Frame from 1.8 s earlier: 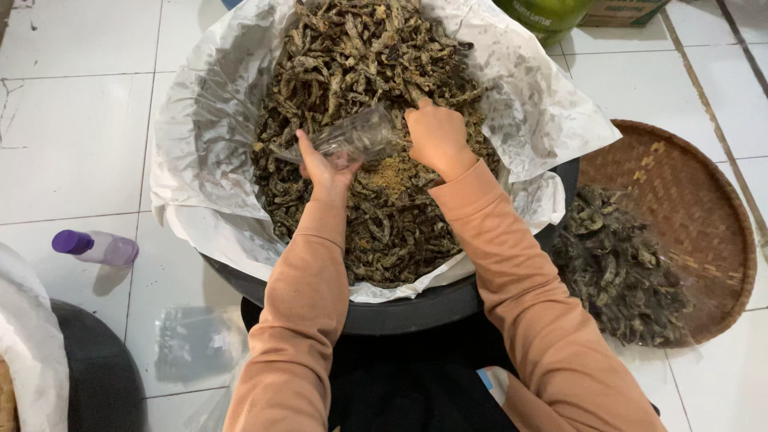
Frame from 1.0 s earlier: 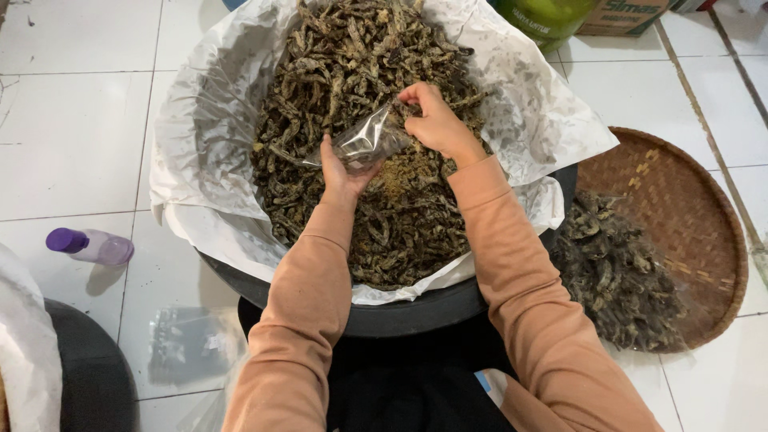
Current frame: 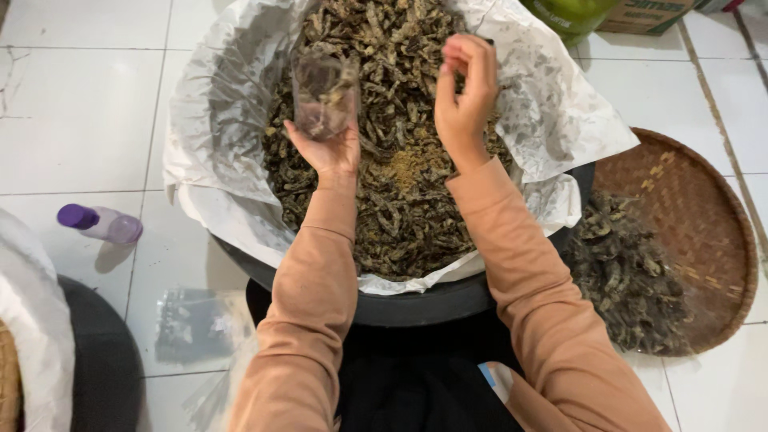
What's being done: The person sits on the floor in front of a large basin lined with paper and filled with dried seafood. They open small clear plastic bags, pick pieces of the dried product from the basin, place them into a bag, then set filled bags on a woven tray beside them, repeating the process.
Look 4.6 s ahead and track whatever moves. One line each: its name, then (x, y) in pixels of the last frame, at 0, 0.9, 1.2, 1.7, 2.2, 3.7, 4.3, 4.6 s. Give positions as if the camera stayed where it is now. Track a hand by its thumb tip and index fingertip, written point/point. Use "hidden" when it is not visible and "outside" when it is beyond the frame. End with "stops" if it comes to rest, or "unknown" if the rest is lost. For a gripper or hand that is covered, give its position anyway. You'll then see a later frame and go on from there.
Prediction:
clear plastic bag: (325, 94) (345, 103) (353, 103) (371, 117) (347, 105) (351, 98) (359, 107) (361, 124)
left hand: (284, 120)/(313, 91) (295, 122)/(322, 105) (302, 118)/(326, 104) (319, 120)/(350, 105) (290, 103)/(318, 87) (302, 95)/(317, 89) (312, 107)/(330, 100) (330, 116)/(344, 112)
right hand: (445, 59)/(447, 41) (399, 130)/(404, 108) (431, 122)/(432, 110) (413, 84)/(415, 80) (394, 141)/(381, 123) (406, 129)/(400, 116) (432, 107)/(425, 93) (401, 149)/(386, 140)

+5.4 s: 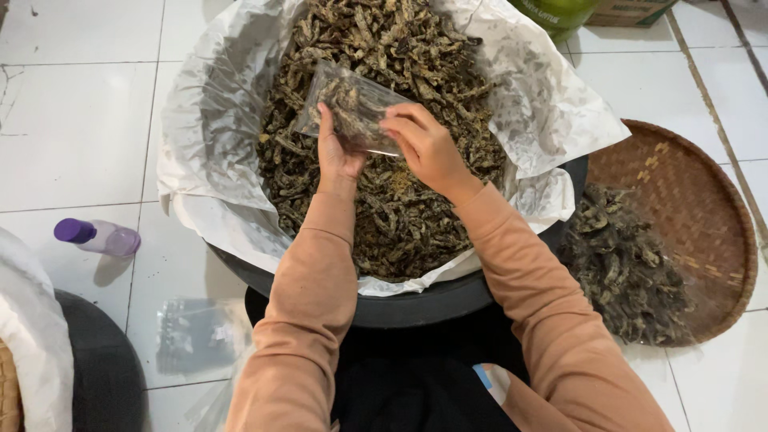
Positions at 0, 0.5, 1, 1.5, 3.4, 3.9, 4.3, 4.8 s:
clear plastic bag: (354, 110) (364, 115) (328, 112) (331, 112) (689, 308) (688, 299) stops
clear plastic bag: hidden hidden hidden hidden hidden hidden (194, 327) (403, 113)
left hand: (318, 104)/(342, 97) (342, 103)/(363, 102) (287, 108)/(309, 94) (290, 114)/(310, 100) (108, 263)/(91, 259) (231, 297)/(159, 305) (157, 319)/(159, 317) (390, 169)/(388, 168)
right hand: (390, 135)/(387, 125) (397, 133)/(385, 112) (383, 159)/(390, 127) (399, 111)/(398, 103) (704, 308)/(707, 295) (703, 305)/(710, 304) unknown

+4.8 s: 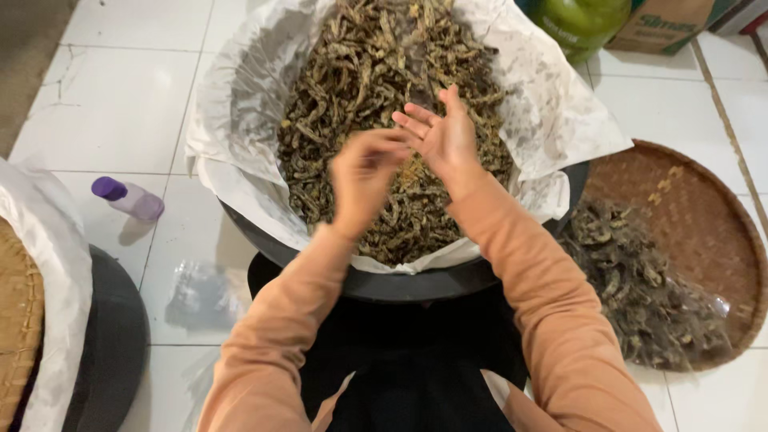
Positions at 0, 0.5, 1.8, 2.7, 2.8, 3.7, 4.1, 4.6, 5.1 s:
clear plastic bag: (410, 102) (439, 127) (370, 105) (359, 126) (335, 120) (369, 114) (380, 115) (373, 117) (371, 100)
handful of dried seafood: hidden hidden hidden hidden hidden (443, 174) (440, 71) (405, 74) (383, 66)
left hand: (395, 154)/(392, 152) (413, 123)/(415, 114) (396, 119)/(384, 90) (343, 91)/(321, 76) (301, 87)/(278, 84) (309, 96)/(326, 105) (321, 111)/(344, 108) (316, 121)/(344, 114) (320, 121)/(351, 110)
right hand: (458, 90)/(444, 95) (462, 82)/(475, 57) (407, 130)/(397, 100) (391, 180)/(373, 155) (407, 219)/(378, 189) (440, 189)/(439, 169) (444, 95)/(445, 60) (405, 92)/(396, 55) (396, 72)/(395, 37)

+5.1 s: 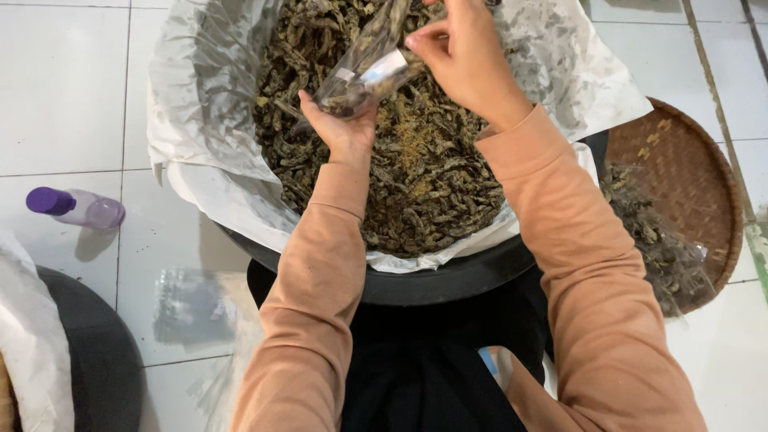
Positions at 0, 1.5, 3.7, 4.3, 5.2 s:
clear plastic bag: (366, 70) (373, 68) (364, 61) (363, 66) (327, 74)
left hand: (301, 94)/(334, 78) (295, 91)/(320, 76) (304, 95)/(334, 78) (302, 79)/(337, 59) (282, 62)/(296, 52)
right hand: (405, 37)/outside (505, 58)/(495, 31) (408, 23)/(413, 17) (427, 56)/(426, 48) (389, 122)/(393, 117)

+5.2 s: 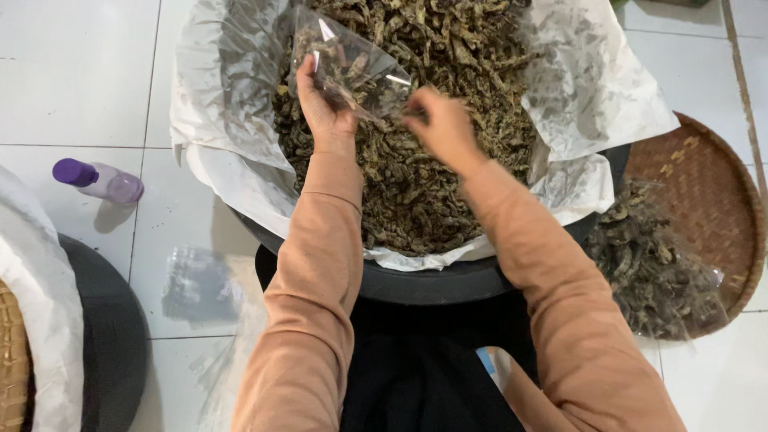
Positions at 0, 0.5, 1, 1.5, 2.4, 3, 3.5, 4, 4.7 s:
clear plastic bag: (348, 67) (368, 65) (383, 66) (378, 67) (337, 56) (398, 78) (563, 91) (650, 269) (689, 283)
left hand: (305, 52)/(319, 43) (332, 57)/(351, 47) (345, 57)/(371, 48) (338, 61)/(358, 55) (304, 55)/(321, 41) (390, 73)/(405, 70) (481, 153)/(486, 120) (205, 236)/(158, 216) (204, 252)/(200, 237)
right hand: (406, 119)/(410, 114) (416, 116)/(420, 108) (422, 88)/(413, 67) (434, 79)/(429, 73) (430, 94)/(436, 89) (427, 93)/(428, 75) (547, 146)/(588, 97) (677, 251)/(701, 245) (725, 223)/(735, 212)

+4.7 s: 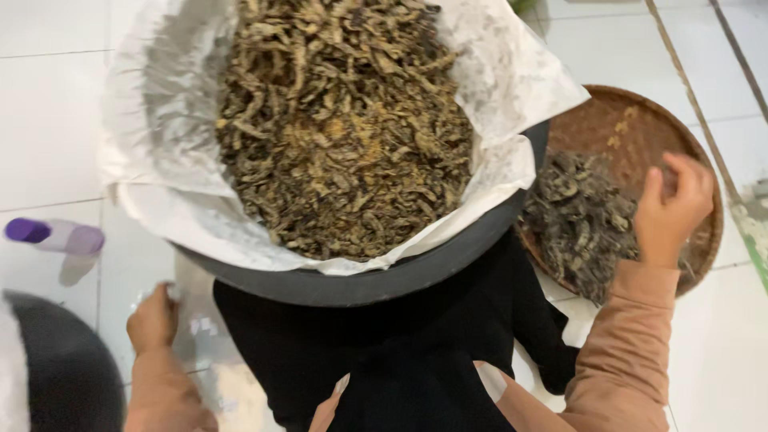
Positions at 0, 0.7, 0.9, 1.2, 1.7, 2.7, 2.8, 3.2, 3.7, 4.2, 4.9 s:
clear plastic bag: (180, 310) (376, 63) (391, 92) (423, 63) (299, 78) (429, 79) (432, 69) (236, 95) (205, 99) (219, 97) (253, 68)
left hand: (177, 291)/(170, 277) (353, 76)/(345, 50) (352, 73)/(342, 47) (418, 147)/(418, 120) (315, 84)/(312, 100) (428, 158)/(406, 90) (416, 135)/(380, 71) (173, 80)/(132, 60) (116, 134)/(146, 86) (127, 128)/(160, 90) (192, 113)/(231, 109)
right hand: (655, 177)/(661, 166) (418, 16)/outside (438, 30)/(441, 20) (481, 44)/(463, 50) (355, 101)/(343, 93) (415, 50)/(426, 3) (413, 53)/(430, 1) (319, 129)/(297, 105) (215, 154)/(171, 128) (156, 143)/(138, 104) outside

